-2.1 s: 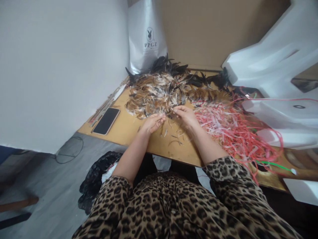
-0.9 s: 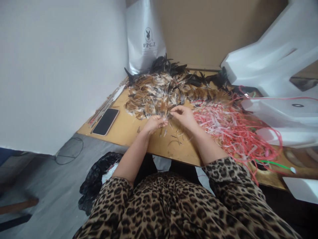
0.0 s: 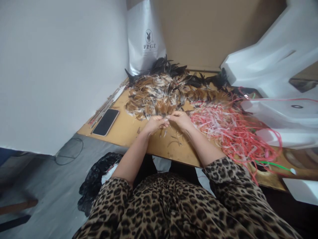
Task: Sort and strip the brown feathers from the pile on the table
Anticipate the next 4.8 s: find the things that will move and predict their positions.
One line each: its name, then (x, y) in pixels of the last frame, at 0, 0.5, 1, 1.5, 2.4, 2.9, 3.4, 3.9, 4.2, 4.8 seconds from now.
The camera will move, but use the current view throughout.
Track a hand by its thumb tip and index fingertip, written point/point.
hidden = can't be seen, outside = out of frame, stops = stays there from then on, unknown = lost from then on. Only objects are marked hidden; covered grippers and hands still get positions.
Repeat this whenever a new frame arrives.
bunch of brown feathers: (164, 108) (155, 105) (157, 108) (161, 109) (162, 109) (168, 110) (163, 110) (159, 107) stops
left hand: (168, 120)/(168, 123) (158, 111)/(159, 111) (159, 112)/(161, 112) (163, 115)/(165, 114) (167, 118)/(167, 120) (170, 121)/(170, 122) (165, 116)/(167, 116) (162, 114)/(163, 113) stops
right hand: (167, 117)/(169, 119) (169, 119)/(168, 119) (171, 127)/(175, 128) (172, 116)/(172, 117) (166, 117)/(167, 117) (167, 118)/(170, 121) (174, 114)/(174, 113) (191, 124)/(191, 124) (193, 123)/(193, 124) (196, 123)/(196, 124)

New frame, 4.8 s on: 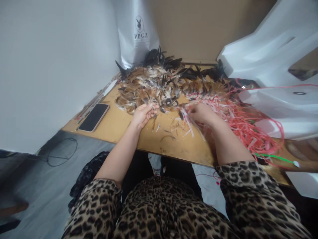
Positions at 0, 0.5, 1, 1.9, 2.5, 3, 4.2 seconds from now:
bunch of brown feathers: (149, 98) (151, 99) (155, 101) (155, 102) (154, 101) (161, 105) (165, 107)
pale pink plastic tying strip: hidden (188, 107) (176, 107) (169, 112) (167, 112) (165, 115) (164, 118)
left hand: (153, 104)/(155, 105) (155, 105)/(156, 106) (157, 109)/(156, 112) (160, 112)/(161, 113) (158, 110)/(160, 110) (163, 115)/(164, 117) (166, 118)/(163, 122)
right hand: (190, 115)/(190, 116) (190, 110)/(189, 109) (178, 110)/(180, 113) (187, 112)/(188, 111) (170, 113)/(172, 115) (169, 116)/(169, 118) (170, 113)/(169, 116)

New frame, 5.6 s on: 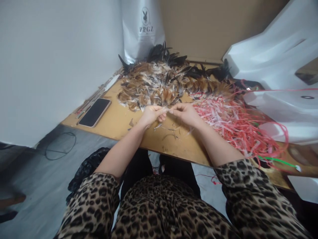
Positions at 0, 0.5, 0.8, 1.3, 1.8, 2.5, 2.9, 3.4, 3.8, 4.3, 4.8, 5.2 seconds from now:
bunch of brown feathers: (164, 106) (168, 116) (180, 120) (169, 109) (179, 113) (177, 103) (173, 104) (171, 104) stops
pale pink plastic tying strip: (166, 110) (165, 116) (173, 118) (166, 115) (171, 123) (170, 113) (170, 115) (170, 115) (170, 116) (169, 116) (169, 116) (167, 115)
left hand: (168, 110)/(166, 114) (168, 119)/(166, 123) (173, 121)/(170, 126) (167, 115)/(166, 120) (173, 123)/(169, 127) (170, 114)/(170, 116) (168, 114)/(167, 117) (167, 110)/(170, 111) (169, 114)/(170, 113) (171, 118)/(170, 115) (169, 116)/(168, 115) (167, 112)/(165, 112)
right hand: (170, 111)/(170, 113) (167, 116)/(168, 119) (173, 115)/(173, 116) (168, 115)/(169, 118) (172, 117)/(172, 118) (170, 110)/(173, 111) (171, 111)/(174, 113) (170, 111)/(173, 113) (169, 112)/(172, 114) (169, 114)/(172, 119) (174, 113)/(176, 116) (170, 115)/(170, 119)

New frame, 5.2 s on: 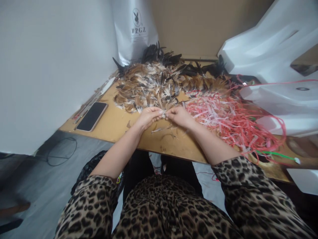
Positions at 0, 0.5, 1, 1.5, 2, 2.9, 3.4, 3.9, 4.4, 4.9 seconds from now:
pale pink plastic tying strip: (163, 115) (159, 110) (161, 113) (160, 110) (158, 109) (163, 112) (163, 113) (165, 116) (167, 118) (166, 120)
left hand: (163, 112)/(161, 112) (156, 106)/(154, 107) (160, 107)/(159, 111) (158, 107)/(156, 108) (155, 105)/(152, 107) (164, 113)/(161, 111) (165, 115)/(164, 113) (167, 119)/(167, 117) (169, 121)/(168, 120) (168, 123)/(167, 122)
right hand: (166, 115)/(166, 119) (164, 111)/(164, 110) (164, 113)/(163, 114) (167, 108)/(168, 110) (162, 112)/(163, 114) (165, 113)/(164, 114) (166, 115)/(165, 117) (168, 114)/(163, 114) (168, 117)/(165, 118) (168, 119)/(165, 120)

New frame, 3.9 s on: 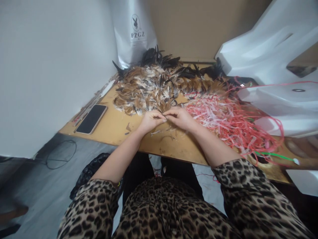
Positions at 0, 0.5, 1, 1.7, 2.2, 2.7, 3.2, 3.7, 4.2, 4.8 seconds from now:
bunch of brown feathers: (163, 108) (165, 109) (165, 110) (166, 111) (165, 110) (163, 108) (166, 120) (166, 120) (166, 119) (166, 116)
right hand: (167, 116)/(162, 116) (167, 119)/(165, 120) (167, 121)/(164, 122) (167, 122)/(166, 123) (168, 122)/(167, 123) (166, 118)/(165, 117) (167, 120)/(163, 118) (167, 119)/(164, 116) (168, 118)/(165, 117) (172, 114)/(170, 115)

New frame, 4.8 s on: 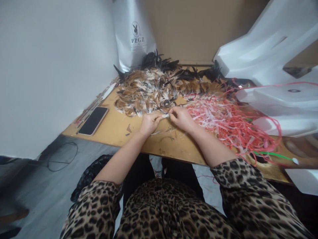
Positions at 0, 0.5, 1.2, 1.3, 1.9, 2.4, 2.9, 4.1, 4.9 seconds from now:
bunch of brown feathers: (165, 118) (166, 118) (167, 111) (166, 105) (166, 102) (170, 101) (170, 104) (168, 103) (172, 101)
pale pink plastic tying strip: (165, 116) (166, 117) (167, 111) (168, 110) (168, 113) (170, 110) (170, 113) (168, 111) (169, 110)
left hand: (162, 118)/(164, 118) (162, 120)/(163, 121) (163, 116)/(162, 114) (161, 113)/(160, 111) (168, 115)/(165, 114) (171, 107)/(166, 108) (171, 111)/(168, 112) (169, 109)/(165, 110) (169, 111)/(168, 111)
right hand: (171, 115)/(169, 116) (172, 114)/(171, 115) (173, 107)/(172, 107) (173, 105)/(174, 106) (169, 111)/(171, 113) (172, 107)/(173, 110) (170, 108)/(172, 110) (169, 107)/(171, 111) (171, 105)/(173, 109)

